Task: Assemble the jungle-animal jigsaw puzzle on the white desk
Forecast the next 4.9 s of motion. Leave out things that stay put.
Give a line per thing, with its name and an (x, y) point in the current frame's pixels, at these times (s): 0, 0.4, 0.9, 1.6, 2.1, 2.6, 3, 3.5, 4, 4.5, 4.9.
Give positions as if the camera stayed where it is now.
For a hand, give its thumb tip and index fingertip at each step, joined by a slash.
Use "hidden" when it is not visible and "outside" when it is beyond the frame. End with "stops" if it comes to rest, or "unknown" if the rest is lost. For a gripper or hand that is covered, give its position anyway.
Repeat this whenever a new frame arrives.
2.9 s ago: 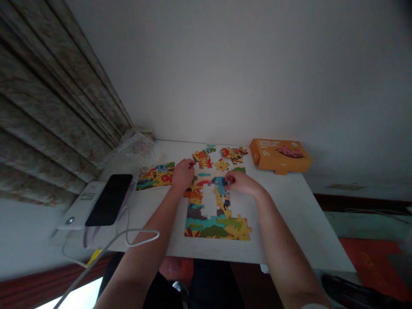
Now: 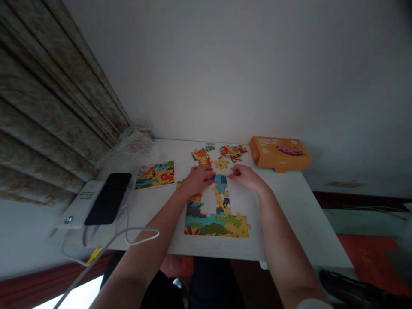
left hand: (212, 181)/(216, 176) (211, 176)/(214, 173) (221, 233)/(225, 226) (219, 235)/(223, 230) (203, 236)/(206, 235) (175, 228)/(183, 228) (176, 228)/(183, 230) (217, 234)/(221, 224) (228, 233)/(227, 216) stops
right hand: (230, 176)/(234, 177) (229, 182)/(232, 181) (225, 200)/(231, 195) (226, 203)/(230, 195) (223, 207)/(225, 204) (222, 206)/(224, 203) (223, 204)/(222, 202) (219, 202)/(225, 199) (226, 187)/(229, 184) stops

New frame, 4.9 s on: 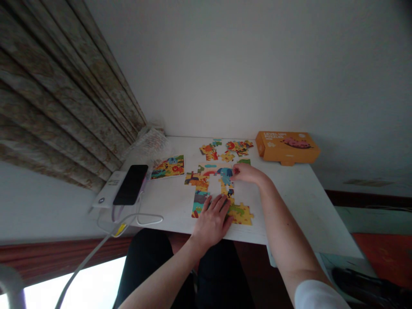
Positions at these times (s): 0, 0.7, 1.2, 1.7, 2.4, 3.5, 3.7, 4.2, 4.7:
left hand: (232, 216)/(231, 203) (232, 216)/(232, 203) (231, 216)/(231, 202) (216, 210)/(220, 205) (208, 219)/(211, 204) (199, 185)/(203, 179) (202, 177)/(206, 171) stops
right hand: (231, 180)/(234, 177) (231, 180)/(234, 177) (231, 180)/(234, 178) (232, 179)/(235, 178) (231, 179)/(233, 177) (229, 172)/(227, 164) (224, 180)/(225, 165) (225, 180)/(225, 165) (223, 176)/(221, 165)

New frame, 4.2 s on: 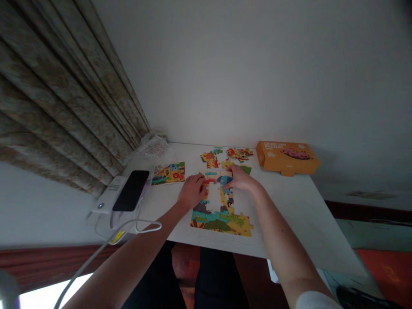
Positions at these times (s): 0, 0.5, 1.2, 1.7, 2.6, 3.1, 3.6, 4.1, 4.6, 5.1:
blue elephant head puzzle piece: (225, 179) (224, 178) (233, 177) (237, 175) (244, 178) hidden hidden hidden hidden hidden
blue and yellow elephant body puzzle piece: (226, 189) (226, 188) (234, 188) (235, 187) (245, 188) stops
left hand: (202, 186)/(206, 181) (203, 186)/(207, 182) (203, 186)/(207, 182) (203, 186)/(207, 181) (202, 186)/(206, 181) (207, 163)/(209, 158) (220, 152)/(217, 147) (218, 157)/(222, 149) (217, 157)/(222, 148) (218, 158)/(220, 146)
right hand: (225, 188)/(226, 173) (224, 184)/(222, 173) (234, 179)/(231, 170) (238, 172)/(234, 170) (242, 189)/(240, 178) (239, 174)/(240, 171) (241, 168)/(240, 170) (237, 169)/(238, 171) stops

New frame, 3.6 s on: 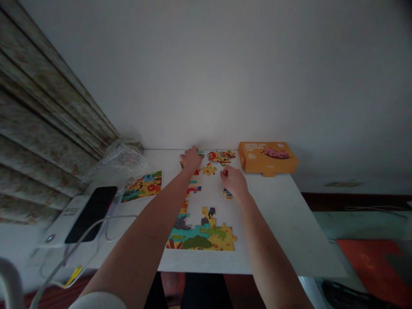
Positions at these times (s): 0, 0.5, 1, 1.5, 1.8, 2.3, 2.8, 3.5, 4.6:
blue elephant head puzzle piece: hidden hidden hidden hidden hidden hidden hidden (232, 192) (196, 184)
sky and green foliage puzzle piece: (202, 154) (202, 156) (201, 157) (203, 156) (205, 151) (208, 177) (214, 183) (238, 165) (244, 180)
left hand: (202, 157)/(198, 152) (200, 162)/(204, 154) (199, 162)/(203, 153) (199, 163)/(201, 151) (201, 153)/(201, 145) (190, 185)/(194, 178) (188, 205)/(192, 194) (222, 201)/(225, 188) (194, 188)/(193, 176)
right hand: (223, 173)/(222, 176) (219, 175)/(220, 177) (218, 175)/(219, 178) (217, 176)/(219, 178) (217, 168)/(219, 166) (206, 178)/(207, 172) (212, 182)/(212, 177) (240, 163)/(241, 161) (246, 179)/(244, 175)

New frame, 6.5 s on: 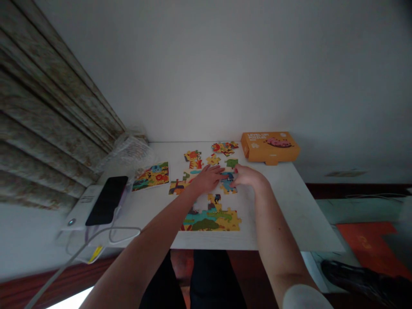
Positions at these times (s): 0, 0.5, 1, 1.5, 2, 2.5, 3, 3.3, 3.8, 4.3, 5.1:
blue elephant head puzzle piece: (227, 177) (227, 176) (228, 178) (226, 177) (226, 177) (226, 177) (226, 176) (226, 175) (226, 175) (239, 177) (244, 177)
blue and yellow elephant body puzzle piece: (229, 187) (229, 187) (229, 187) (230, 188) (230, 189) (229, 189) (229, 187) (229, 187) (229, 187) (243, 189) (243, 189)
left hand: (218, 180)/(228, 178) (218, 181)/(226, 178) (218, 184)/(228, 180) (201, 176)/(205, 174) (192, 184)/(197, 178) (190, 185)/(197, 179) (190, 184)/(196, 179) (190, 185)/(197, 180) (190, 186)/(196, 180) (185, 182)/(189, 176) (188, 180)/(191, 174)
right hand: (231, 187)/(233, 174) (231, 188)/(233, 174) (232, 187)/(233, 175) (231, 188)/(233, 175) (227, 187)/(221, 173) (227, 187)/(224, 173) (226, 185)/(224, 170) (226, 185)/(224, 169) (226, 185)/(224, 169) (240, 185)/(236, 170) (200, 180)/(199, 172)

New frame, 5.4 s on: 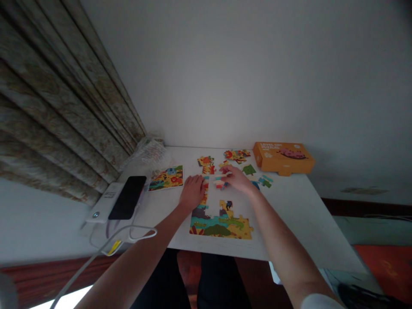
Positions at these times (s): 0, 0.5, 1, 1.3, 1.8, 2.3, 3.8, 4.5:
rainbow puzzle piece: (220, 182) (240, 182) hidden hidden hidden hidden (248, 186) hidden
red and yellow lion puzzle piece: (229, 154) (229, 154) (229, 154) (229, 155) (225, 160) (225, 166) hidden hidden
left hand: (201, 185)/(205, 181) (194, 168)/(199, 163) (210, 164)/(208, 156) (231, 160)/(229, 151) (227, 166)/(228, 154) (227, 173)/(231, 161) (248, 171)/(247, 160) (247, 192)/(248, 183)
right hand: (222, 180)/(219, 174) (236, 178)/(237, 173) (238, 191)/(243, 191) (232, 182)/(236, 186) (237, 177)/(238, 182) (231, 167)/(230, 165) (251, 166)/(249, 158) (258, 158)/(257, 156)

